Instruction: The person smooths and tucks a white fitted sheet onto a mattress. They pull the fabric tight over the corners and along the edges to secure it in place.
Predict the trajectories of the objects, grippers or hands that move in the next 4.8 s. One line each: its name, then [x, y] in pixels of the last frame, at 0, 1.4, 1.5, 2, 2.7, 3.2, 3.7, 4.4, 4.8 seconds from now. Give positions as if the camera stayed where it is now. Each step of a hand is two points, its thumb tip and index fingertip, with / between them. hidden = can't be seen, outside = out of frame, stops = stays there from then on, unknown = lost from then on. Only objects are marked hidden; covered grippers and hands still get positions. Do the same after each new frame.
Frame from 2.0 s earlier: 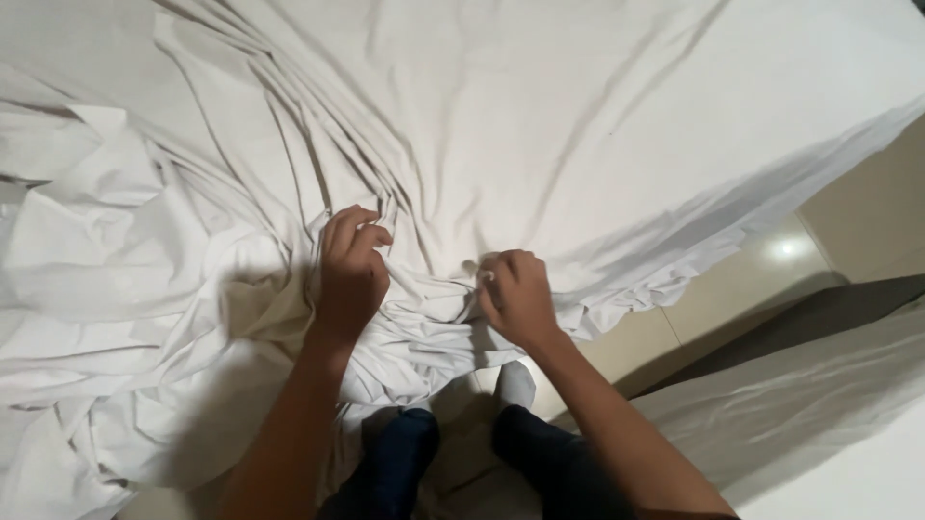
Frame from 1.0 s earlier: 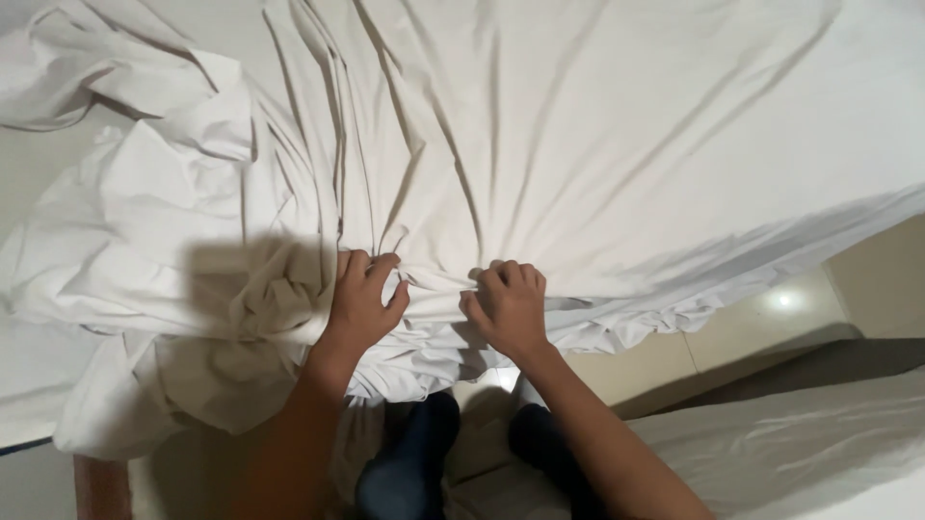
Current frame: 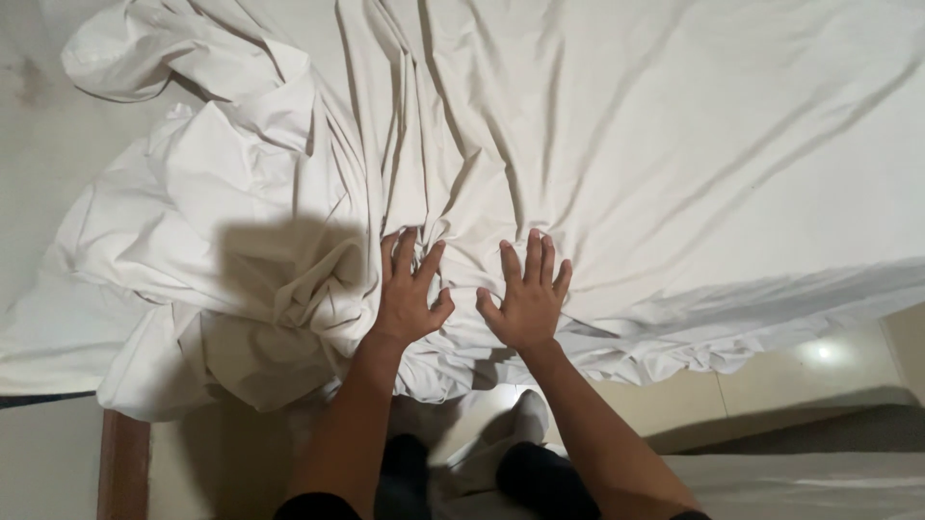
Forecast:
white bed sheet: [535, 166] [509, 127] [506, 129] [543, 147] stops
left hand: [445, 290]/[442, 244] [432, 255]/[420, 199] [411, 242]/[401, 189] [309, 207]/[309, 145] [322, 272]/[324, 213] [267, 402]/[262, 343] outside/[135, 480] outside [143, 461]/[113, 406]
right hand: [481, 290]/[507, 241] [463, 252]/[490, 203] [445, 231]/[473, 181] [379, 204]/[424, 159] [395, 280]/[443, 238] [372, 392]/[434, 342] [327, 510]/[390, 450] outside/[363, 466] [308, 454]/[380, 397]

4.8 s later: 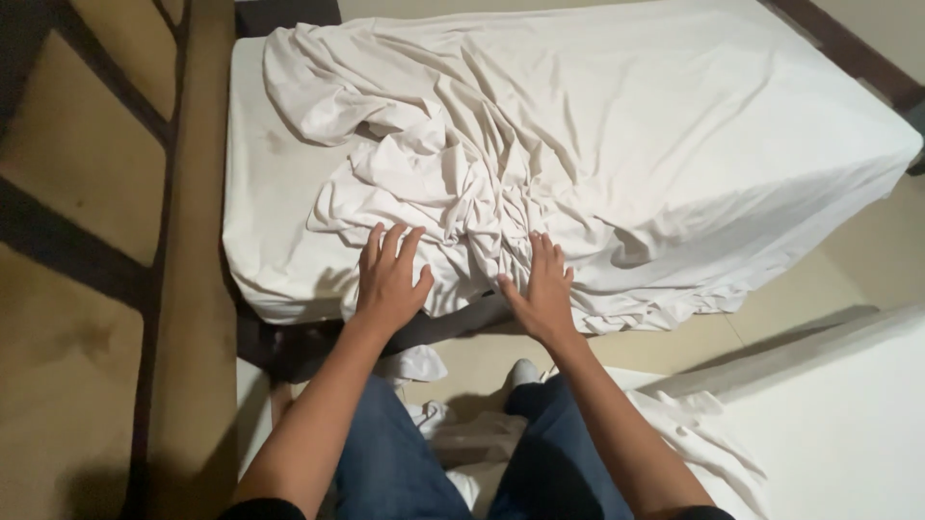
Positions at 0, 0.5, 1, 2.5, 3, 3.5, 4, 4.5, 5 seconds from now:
white bed sheet: [571, 159] [571, 159] [515, 178] [489, 184] [502, 205] [484, 203] [478, 198] [497, 197] [490, 205]
left hand: [426, 269]/[420, 229] [429, 239]/[424, 205] [433, 215]/[447, 192] [374, 229]/[371, 205] [449, 233]/[453, 227] [405, 239]/[402, 237] [409, 233]/[406, 225] [492, 250]/[491, 237] [464, 257]/[466, 247]
right hand: [500, 276]/[536, 233] [467, 240]/[498, 199] [460, 231]/[487, 189] [441, 225]/[454, 202] [475, 250]/[475, 238] [429, 260]/[428, 247] [469, 260]/[459, 233] [532, 256]/[523, 234] [516, 253]/[510, 247]

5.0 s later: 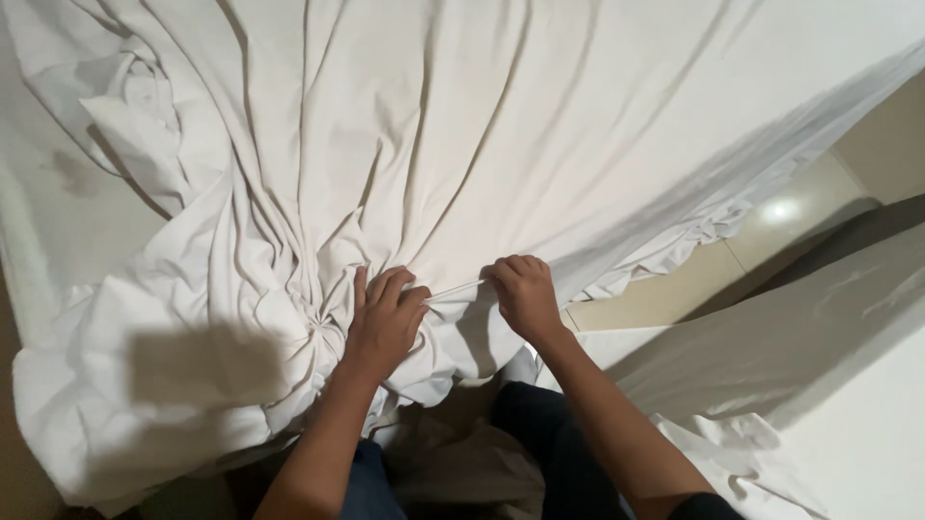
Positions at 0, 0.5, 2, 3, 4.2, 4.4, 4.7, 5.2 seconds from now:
white bed sheet: [441, 173] [416, 183] [351, 215] [317, 239] [331, 220] [327, 226] [323, 231] [379, 208]
left hand: [426, 311]/[424, 297] [378, 336]/[362, 307] [219, 391]/[216, 386] [146, 453]/[93, 433] [171, 447]/[153, 433] [196, 451]/[190, 450] [135, 481]/[81, 479] [335, 377]/[323, 344]
right hand: [494, 281]/[486, 275] [438, 315]/[433, 280] [275, 388]/[245, 350] [236, 440]/[209, 402] [201, 451]/[209, 417] [189, 472]/[157, 415] [268, 400]/[219, 385] [427, 313]/[410, 303]

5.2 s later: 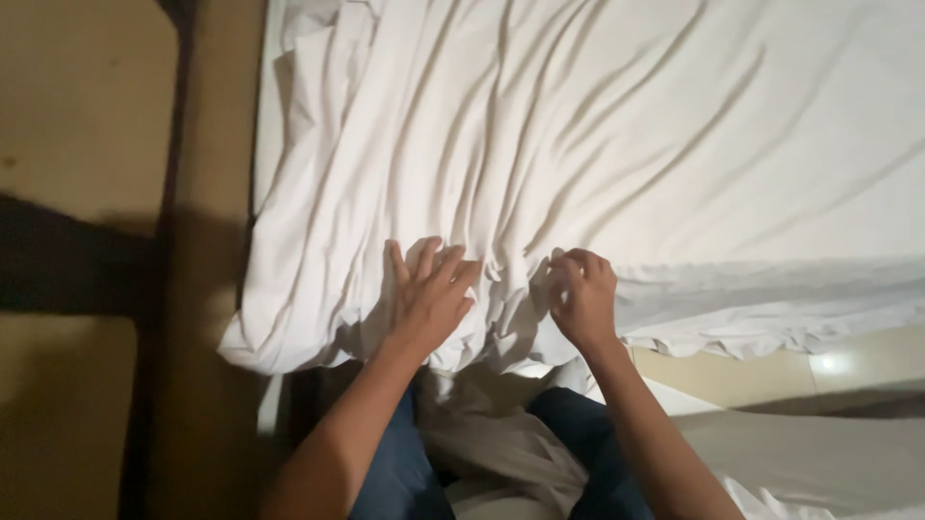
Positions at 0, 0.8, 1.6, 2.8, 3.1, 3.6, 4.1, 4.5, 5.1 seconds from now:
white bed sheet: [578, 173] [575, 182] [537, 178] [510, 177] [508, 174] [567, 165] [580, 174] [576, 174] [567, 174]
left hand: [470, 301]/[477, 267] [416, 297]/[420, 271] [319, 296]/[308, 295] [278, 288]/[268, 289] [264, 293]/[224, 267] [463, 291]/[462, 272] [498, 277]/[498, 263] [452, 292]/[441, 266] [395, 286]/[392, 275]
right hand: [564, 284]/[556, 268] [545, 293]/[548, 268] [362, 285]/[337, 245] [299, 253]/[294, 239] [277, 257]/[253, 236] [514, 261]/[496, 239] [550, 276]/[548, 258] [529, 275]/[528, 260] [432, 276]/[429, 261]

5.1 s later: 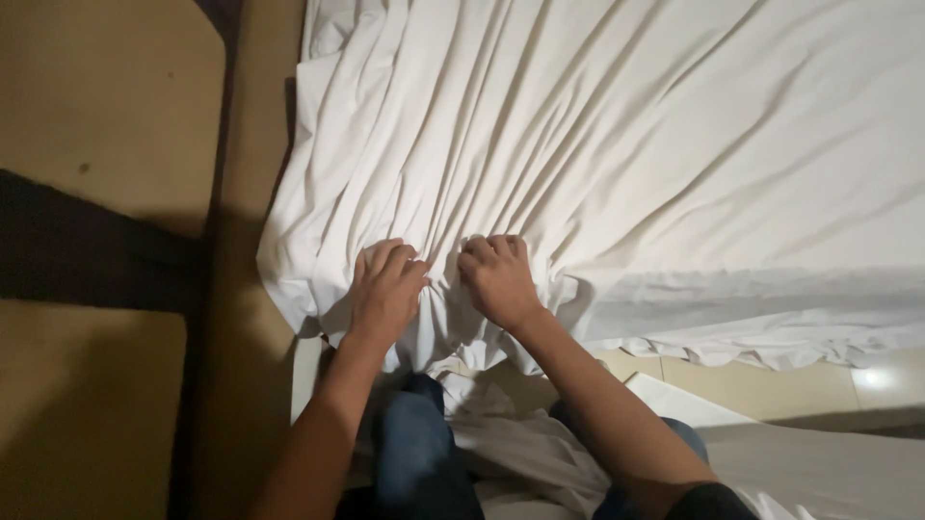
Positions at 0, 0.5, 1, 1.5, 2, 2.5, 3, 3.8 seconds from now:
white bed sheet: [600, 173] [582, 176] [594, 170] [604, 171] [606, 171] [604, 163] [674, 158] [674, 158]
left hand: [427, 282]/[425, 270] [377, 288]/[369, 247] [412, 284]/[409, 232] [461, 277]/[455, 274] [417, 271]/[411, 269] [401, 287]/[415, 250] [418, 299]/[396, 251] [513, 375]/[493, 307]
right hand: [464, 273]/[461, 259] [418, 281]/[417, 251] [492, 281]/[473, 258] [579, 281]/[575, 260] [598, 288]/[596, 256] [473, 281]/[452, 240] [469, 293]/[461, 239] [616, 381]/[645, 322]

